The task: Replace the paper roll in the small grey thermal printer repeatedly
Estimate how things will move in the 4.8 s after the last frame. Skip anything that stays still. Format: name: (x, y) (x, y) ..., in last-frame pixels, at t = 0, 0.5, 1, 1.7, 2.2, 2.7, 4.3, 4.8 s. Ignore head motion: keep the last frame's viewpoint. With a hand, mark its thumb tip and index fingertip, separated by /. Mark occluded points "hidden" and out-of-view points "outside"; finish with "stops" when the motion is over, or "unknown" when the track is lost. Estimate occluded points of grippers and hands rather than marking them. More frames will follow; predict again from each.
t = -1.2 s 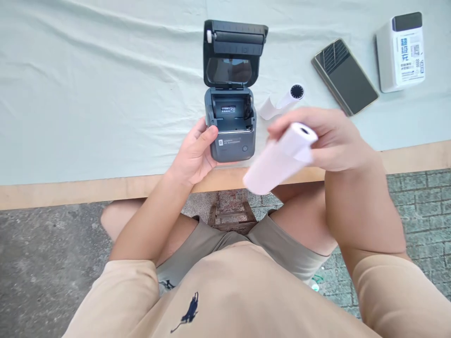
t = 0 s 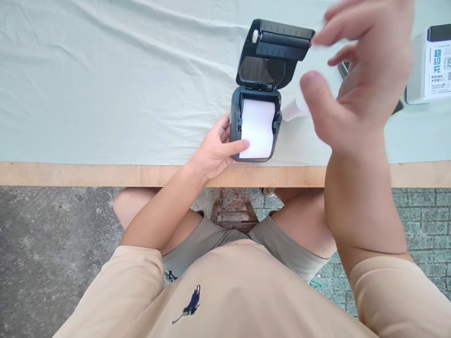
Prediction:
paper roll with small core: (258, 119) (257, 145) (256, 145) (254, 147) (255, 137) (251, 111) hidden (347, 119)
left hand: (259, 142)/(245, 117) (257, 134)/(245, 117) (251, 118)/(244, 119) (236, 110)/(241, 116) (231, 109)/(242, 114) (222, 105)/(244, 106) (244, 113)/(247, 123) (248, 113)/(251, 120)
right hand: (281, 88)/(278, 74) (257, 124)/(250, 105) (257, 128)/(239, 95) (258, 138)/(243, 106) (267, 117)/(266, 77) (269, 100)/(265, 73) unknown

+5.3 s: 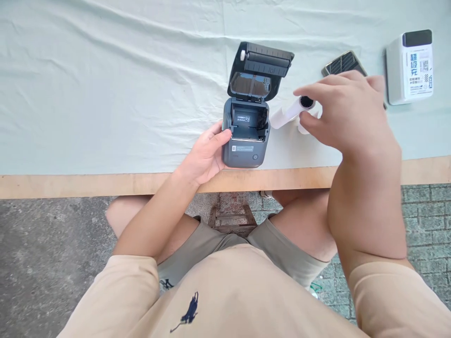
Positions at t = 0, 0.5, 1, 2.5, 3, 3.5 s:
paper roll with wide black core: (294, 110) (280, 123) (252, 150) (237, 128) (247, 153) (245, 152)
left hand: (236, 122)/(240, 126) (234, 120)/(240, 129) (236, 122)/(237, 130) (242, 140)/(231, 122) (246, 145)/(231, 122) (226, 118)/(235, 123)

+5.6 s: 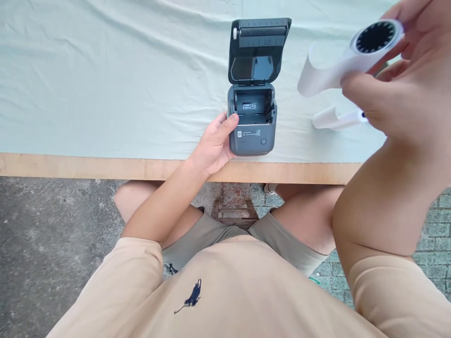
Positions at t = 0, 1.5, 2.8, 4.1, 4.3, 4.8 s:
paper roll with small core: (347, 119) (386, 100) (259, 115) (256, 141) (257, 146) (260, 120)
left hand: (249, 114)/(243, 116) (246, 105)/(246, 112) (258, 132)/(245, 112) (237, 101)/(246, 111) (237, 102)/(245, 112) (236, 98)/(245, 112)

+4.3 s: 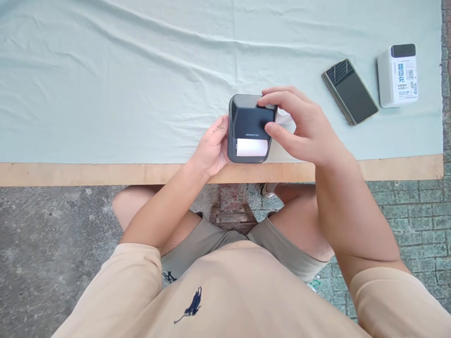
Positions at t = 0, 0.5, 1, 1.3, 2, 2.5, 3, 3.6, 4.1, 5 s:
paper roll with small core: (252, 147) (254, 124) (247, 120) (252, 127) (351, 106) (334, 120) stops
paper roll with wide black core: (283, 118) (283, 118) (283, 118) (283, 118) (283, 118) (283, 118) (306, 101) (257, 118) (250, 120) (252, 146)
left hand: (232, 109)/(239, 119) (231, 106)/(240, 118) (238, 109)/(242, 117) (249, 121)/(245, 119) (248, 123)/(242, 119) (248, 116)/(243, 117) (247, 120)/(240, 116) (248, 121)/(241, 118) (251, 130)/(239, 119) (249, 127)/(240, 118)
right hand: (263, 127)/(247, 108) (281, 79)/(292, 74) (259, 119)/(248, 116) (263, 125)/(251, 128) (338, 125)/(354, 105) (305, 121)/(306, 100) (295, 109)/(313, 99) (260, 125)/(249, 114) (252, 135)/(247, 138) (243, 118)/(248, 96)

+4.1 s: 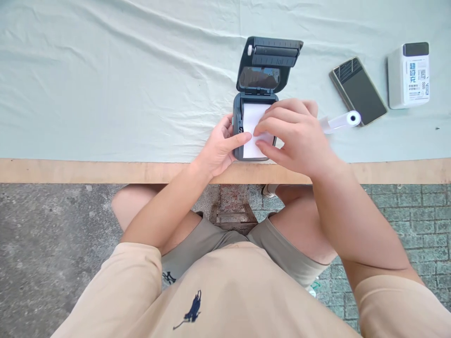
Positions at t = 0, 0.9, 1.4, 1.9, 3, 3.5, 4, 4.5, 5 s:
paper roll with small core: (343, 122) (343, 122) (343, 122) (343, 122) (343, 122) (341, 122) (339, 123) (305, 166) (265, 115)
paper roll with wide black core: (255, 119) (256, 146) (256, 145) (259, 123) (334, 79) (310, 111) stops
left hand: (257, 130)/(244, 118) (255, 127)/(245, 118) (242, 113)/(243, 120) (240, 110)/(243, 120) (251, 119)/(244, 119) stops
right hand: (257, 135)/(251, 138) (248, 117)/(253, 95) (254, 126)/(253, 93) (282, 75)/(294, 74) (318, 107)/(316, 87) (310, 118)/(311, 99) (334, 136)/(333, 116) (310, 170)/(308, 138) (260, 125)/(256, 110)

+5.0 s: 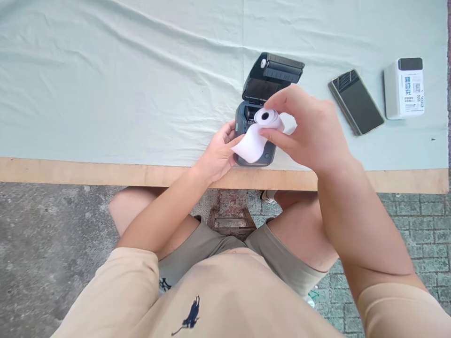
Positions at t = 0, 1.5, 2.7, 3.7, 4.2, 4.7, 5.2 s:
paper roll with small core: (266, 122) (253, 123) (256, 153) (256, 136) (255, 128) (260, 136) (337, 88)
left hand: (254, 128)/(246, 124) (258, 137)/(244, 124) (249, 126)/(244, 125) (240, 116)/(242, 127) (247, 123)/(247, 122) (259, 134)/(249, 123) (252, 128)/(247, 122)
right hand: (262, 131)/(258, 116) (256, 132)/(256, 143) (257, 135)/(243, 117) (271, 119)/(272, 95) (266, 131)/(258, 127) (267, 134)/(266, 138) (315, 109)/(321, 97)

